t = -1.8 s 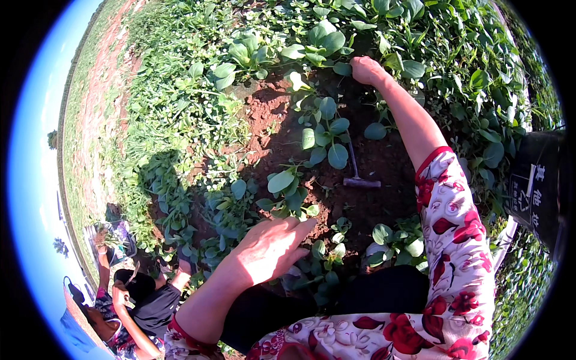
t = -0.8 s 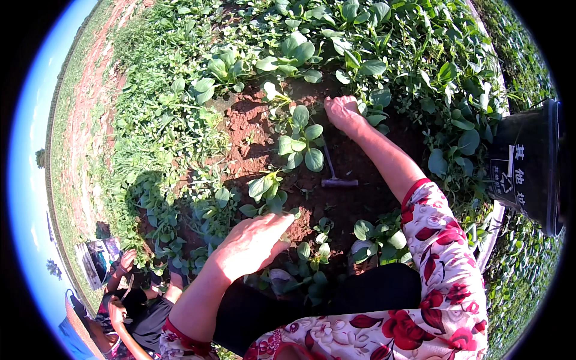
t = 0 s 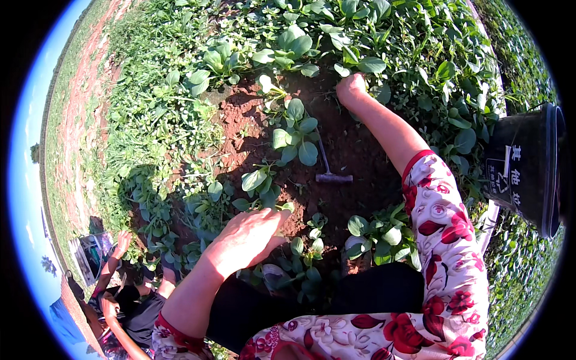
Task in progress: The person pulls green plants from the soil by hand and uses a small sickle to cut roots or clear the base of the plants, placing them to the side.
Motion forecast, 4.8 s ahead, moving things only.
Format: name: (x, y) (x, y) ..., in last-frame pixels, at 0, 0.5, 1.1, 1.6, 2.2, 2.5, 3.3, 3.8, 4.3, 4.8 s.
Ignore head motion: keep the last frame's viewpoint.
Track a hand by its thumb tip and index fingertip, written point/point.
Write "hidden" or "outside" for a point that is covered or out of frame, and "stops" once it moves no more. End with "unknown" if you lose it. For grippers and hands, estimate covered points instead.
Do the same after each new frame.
bunch of thin green weeds: (362, 83) (356, 82) (372, 99) (369, 97) (382, 102) (380, 89) (367, 82) (384, 89) (385, 88) (397, 87)
right hand: (345, 95)/(346, 92) (355, 89)/(354, 89) (351, 111)/(352, 112) (348, 107)/(351, 104) (356, 104)/(358, 105) (357, 89)/(357, 84) (347, 85)/(347, 81) (363, 93)/(366, 90) (374, 104)/(376, 99) (379, 86)/(380, 83)

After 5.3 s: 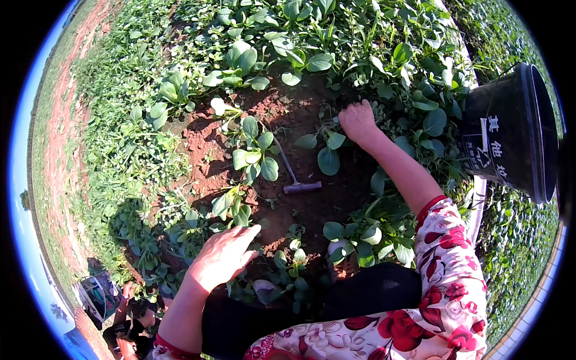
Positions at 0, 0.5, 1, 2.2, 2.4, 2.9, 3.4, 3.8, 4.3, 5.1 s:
bunch of thin green weeds: (367, 106) (365, 84) (368, 76) (382, 94) (380, 77) (354, 62) (357, 60) (362, 67) (363, 63) (341, 62)
right hand: (348, 116)/(349, 116) (355, 92)/(356, 90) (349, 79)/(349, 74) (371, 109)/(372, 111) (363, 92)/(363, 91) (333, 74)/(327, 69) (336, 71)/(337, 67) (352, 87)/(351, 85) (365, 70)/(364, 65) (311, 67)/(312, 67)

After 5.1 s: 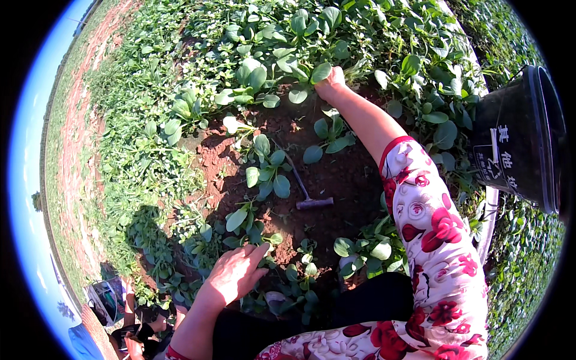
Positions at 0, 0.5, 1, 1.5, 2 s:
bunch of thin green weeds: (349, 76) (363, 78) (367, 62) (351, 84) (375, 65)
right hand: (320, 82)/(322, 82) (353, 87)/(356, 87) (351, 74)/(350, 66) (346, 95)/(348, 92) (370, 74)/(371, 65)

